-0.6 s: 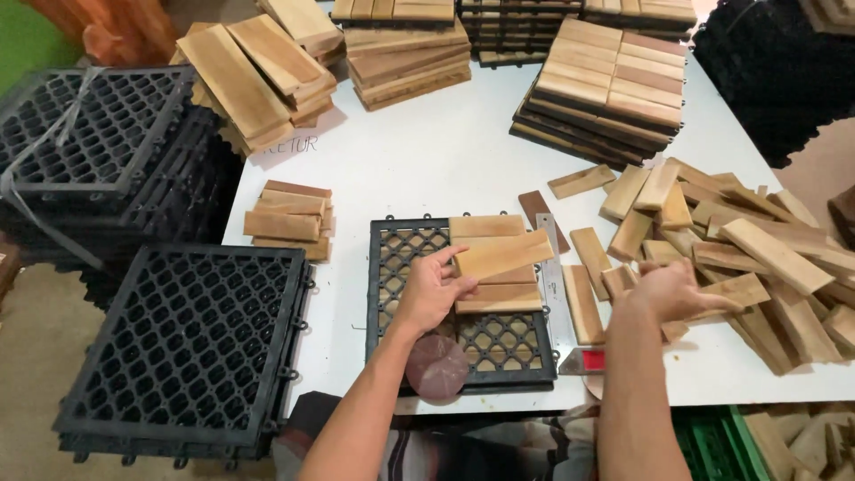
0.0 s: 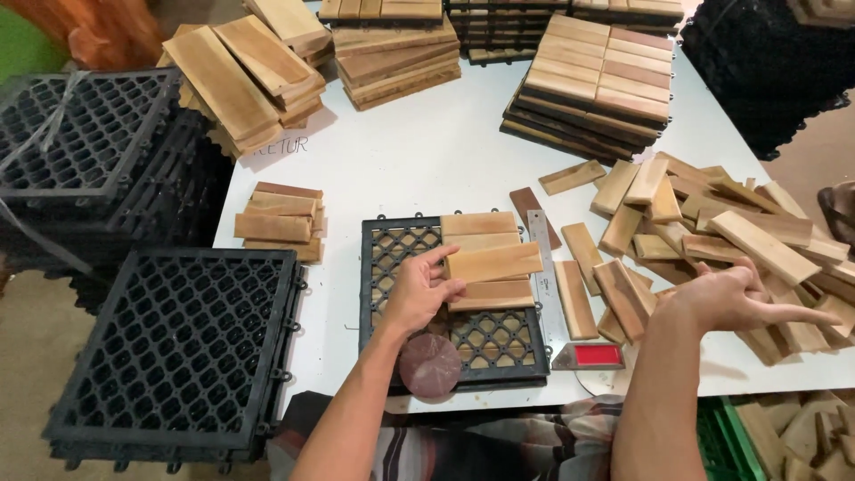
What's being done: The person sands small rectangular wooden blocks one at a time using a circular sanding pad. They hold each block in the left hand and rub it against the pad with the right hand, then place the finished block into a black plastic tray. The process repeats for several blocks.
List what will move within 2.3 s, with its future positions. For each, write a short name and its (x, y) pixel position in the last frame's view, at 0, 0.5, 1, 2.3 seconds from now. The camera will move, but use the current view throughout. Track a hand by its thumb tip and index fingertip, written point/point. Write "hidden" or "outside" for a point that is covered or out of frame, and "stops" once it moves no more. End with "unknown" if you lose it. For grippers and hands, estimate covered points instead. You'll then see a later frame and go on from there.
light brown wooden block: (497, 262) (455, 259) (419, 249) (394, 265)
left hand: (464, 284)/(456, 244) (418, 271)/(425, 236) (396, 262)/(379, 222) (379, 246)/(395, 230)
right hand: (746, 284)/(832, 329) (633, 249)/(693, 244) (452, 260)/(470, 233) (416, 331)/(426, 298)

